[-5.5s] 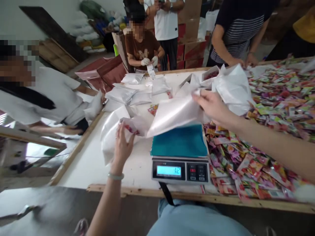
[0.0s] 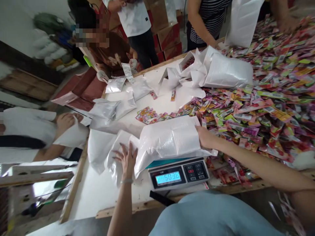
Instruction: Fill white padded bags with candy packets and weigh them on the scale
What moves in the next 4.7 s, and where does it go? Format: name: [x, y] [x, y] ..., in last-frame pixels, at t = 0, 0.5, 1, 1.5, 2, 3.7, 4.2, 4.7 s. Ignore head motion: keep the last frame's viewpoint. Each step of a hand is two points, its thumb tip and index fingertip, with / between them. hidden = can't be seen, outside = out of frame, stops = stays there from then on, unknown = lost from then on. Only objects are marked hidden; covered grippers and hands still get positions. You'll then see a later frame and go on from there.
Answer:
white padded bag: [122, 155] [123, 143] stops
white padded bag: [168, 140] [171, 142] [171, 142] [171, 142] [171, 142] [161, 136] [131, 153] [109, 166]
left hand: [135, 153]/[131, 143] [123, 141]/[113, 134] [120, 151]/[106, 139] [138, 155]/[131, 141] [140, 159]/[135, 144] [155, 151]/[160, 142] unknown
right hand: [191, 138]/[183, 136] [212, 130]/[211, 118] [248, 106]/[247, 97] [240, 113]/[233, 105] [200, 137]/[194, 130] [221, 84]/[218, 80] unknown

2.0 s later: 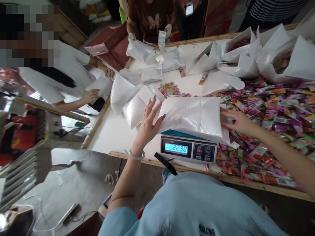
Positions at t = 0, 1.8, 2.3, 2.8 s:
white padded bag: [191, 118] [183, 107] [147, 115] [124, 120]
left hand: [162, 117]/[163, 102] [176, 116]/[186, 109] unknown
right hand: [220, 122]/[215, 114] [272, 75]/[268, 70] unknown

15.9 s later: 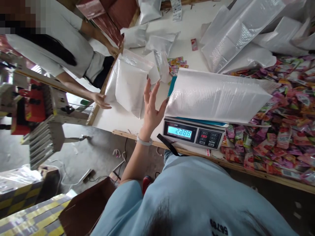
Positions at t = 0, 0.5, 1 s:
left hand: [166, 102]/[159, 83] [167, 102]/[161, 82] [195, 101]/[201, 75]

